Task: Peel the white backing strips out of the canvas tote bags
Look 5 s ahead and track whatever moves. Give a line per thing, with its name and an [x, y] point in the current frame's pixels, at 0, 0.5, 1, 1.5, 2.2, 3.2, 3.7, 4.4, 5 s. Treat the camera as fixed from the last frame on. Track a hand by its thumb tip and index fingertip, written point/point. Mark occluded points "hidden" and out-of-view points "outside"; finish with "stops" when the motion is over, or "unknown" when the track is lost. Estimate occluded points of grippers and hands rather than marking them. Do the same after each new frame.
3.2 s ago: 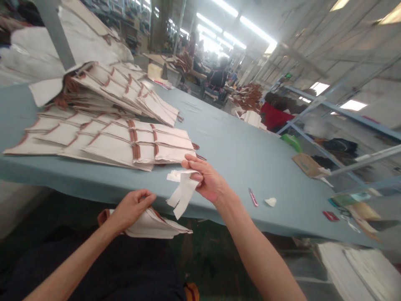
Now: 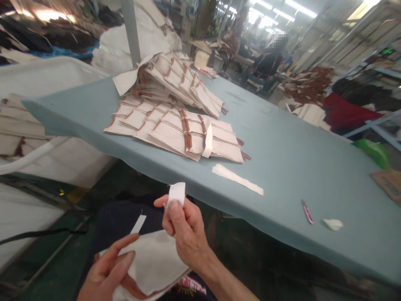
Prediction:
canvas tote bag with brown trim: [150, 266] [146, 265] [152, 274] [155, 274] [157, 280] [156, 277] [156, 276] [156, 279] [161, 287]
white backing strip: [177, 194] [169, 217] [174, 236] [182, 232] [174, 240] [170, 239] [172, 237] [170, 242] [167, 249]
left hand: [128, 244]/[133, 238] [148, 240]/[145, 254] [160, 237]/[161, 243] [164, 242]/[166, 247] [175, 240]/[168, 250] unknown
right hand: [172, 200]/[152, 208] [164, 226]/[155, 246] [185, 220]/[161, 215] [182, 227]/[164, 217] [177, 228]/[160, 219] [179, 226]/[161, 217] [181, 226]/[164, 215] [176, 247]/[167, 220] [161, 250]/[157, 243]

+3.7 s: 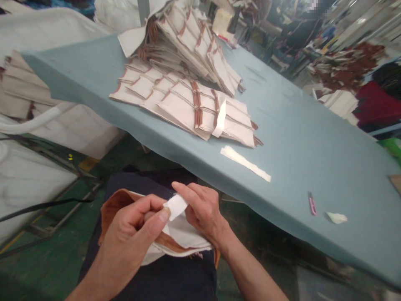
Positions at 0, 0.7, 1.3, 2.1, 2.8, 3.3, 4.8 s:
canvas tote bag with brown trim: [160, 237] [160, 239] [164, 246] [162, 245] [159, 238] [152, 235] [158, 239]
white backing strip: [176, 206] [174, 210] [171, 215] [173, 212] [173, 209] [165, 205] [169, 209]
left hand: [172, 209]/[168, 222] [174, 212]/[171, 225] [168, 219]/[162, 232] [170, 212]/[159, 232] [171, 210]/[156, 223] [170, 207]/[160, 216] [169, 213]/[162, 224]
right hand: [185, 197]/[169, 185] [180, 215]/[172, 189] [165, 214]/[161, 209] [162, 221]/[176, 219] [162, 216]/[166, 195] [166, 209]/[163, 197] [160, 203]/[175, 225]

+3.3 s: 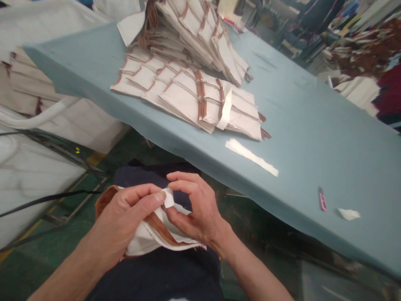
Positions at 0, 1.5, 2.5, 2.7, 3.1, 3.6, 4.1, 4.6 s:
canvas tote bag with brown trim: [155, 227] [162, 232] [152, 227] [151, 227] [150, 225] [150, 222] stops
white backing strip: [169, 198] [172, 202] [177, 201] [182, 203] [183, 207] [181, 195] [180, 195] [191, 188]
left hand: [174, 200]/[163, 208] [173, 205]/[166, 217] unknown
right hand: [170, 202]/[166, 189] [163, 196]/[178, 217] [170, 193]/[181, 214] [178, 195]/[186, 218] [185, 205]/[178, 211] [183, 193]/[177, 196] [183, 192]/[177, 195] [193, 183]/[191, 195]

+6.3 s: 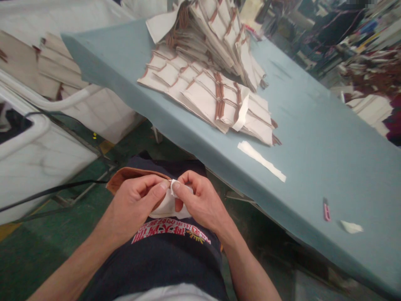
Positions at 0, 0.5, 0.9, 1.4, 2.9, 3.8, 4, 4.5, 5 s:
canvas tote bag with brown trim: [160, 199] [160, 207] [160, 202] [159, 198] [158, 188] [157, 188] [158, 194] [153, 197] [154, 202]
white backing strip: [175, 188] [178, 191] [178, 187] [175, 184] [171, 188] [169, 190] [168, 190] [174, 199] [175, 197]
left hand: [170, 185]/[168, 201] [176, 187]/[157, 213] [174, 183]/[155, 210] [165, 178]/[163, 197] [170, 195]/[167, 195] [163, 193]/[161, 197] [162, 194]/[156, 199] [158, 197]/[159, 205] [157, 200]/[156, 207]
right hand: [172, 185]/[176, 194] [172, 181]/[179, 195] [172, 185]/[181, 194] [171, 183]/[176, 191] [170, 186]/[175, 195] [169, 186]/[175, 195] [166, 188]/[172, 198] [166, 191]/[164, 193] [165, 191]/[166, 201]

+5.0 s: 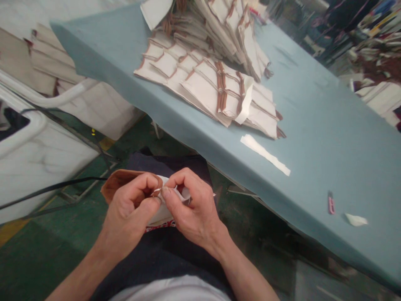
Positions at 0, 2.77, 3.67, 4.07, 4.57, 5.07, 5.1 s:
canvas tote bag with brown trim: [155, 199] [155, 199] [158, 195] [161, 192] [158, 193] [170, 186] [170, 184]
white backing strip: [177, 194] [169, 199] [156, 206] [160, 205] [165, 198] [175, 199] [176, 198]
left hand: [159, 197]/[158, 204] [148, 184]/[154, 198] [153, 200]/[152, 208] [158, 195]/[153, 209] [154, 188]/[153, 198] [161, 172]/[160, 182] [162, 170]/[160, 181]
right hand: [166, 188]/[168, 198] [161, 204]/[173, 188] [162, 207]/[159, 216] [161, 204]/[162, 210] [169, 206]/[173, 221] [186, 214]/[189, 234] [187, 215]/[190, 235]

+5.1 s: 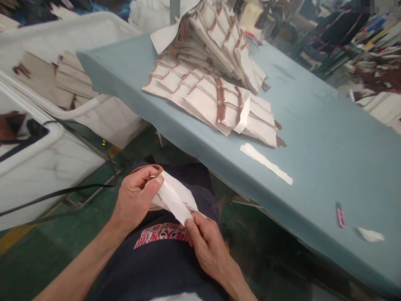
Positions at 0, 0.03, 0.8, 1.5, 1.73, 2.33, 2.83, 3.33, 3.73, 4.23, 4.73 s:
canvas tote bag with brown trim: [170, 191] [170, 189] [159, 203] [162, 210] [163, 210] [166, 208] [161, 206] [162, 198] stops
white backing strip: [175, 204] [175, 203] [168, 220] [154, 227] [155, 226] [172, 224] [171, 226] [183, 175] [174, 174] stops
left hand: [163, 177]/[161, 187] [163, 175]/[161, 186] [169, 180]/[155, 200] [165, 188]/[150, 201] [166, 188]/[149, 198] [172, 189]/[157, 196] [175, 172]/[147, 196] unknown
right hand: [185, 219]/[188, 242] [186, 221]/[189, 243] [202, 185]/[178, 165] [143, 209]/[177, 195] [149, 198]/[181, 199] [175, 180]/[189, 196] [157, 195]/[188, 191] [181, 177]/[185, 174] [178, 175]/[174, 181] [176, 180]/[171, 188] [181, 185]/[171, 186]

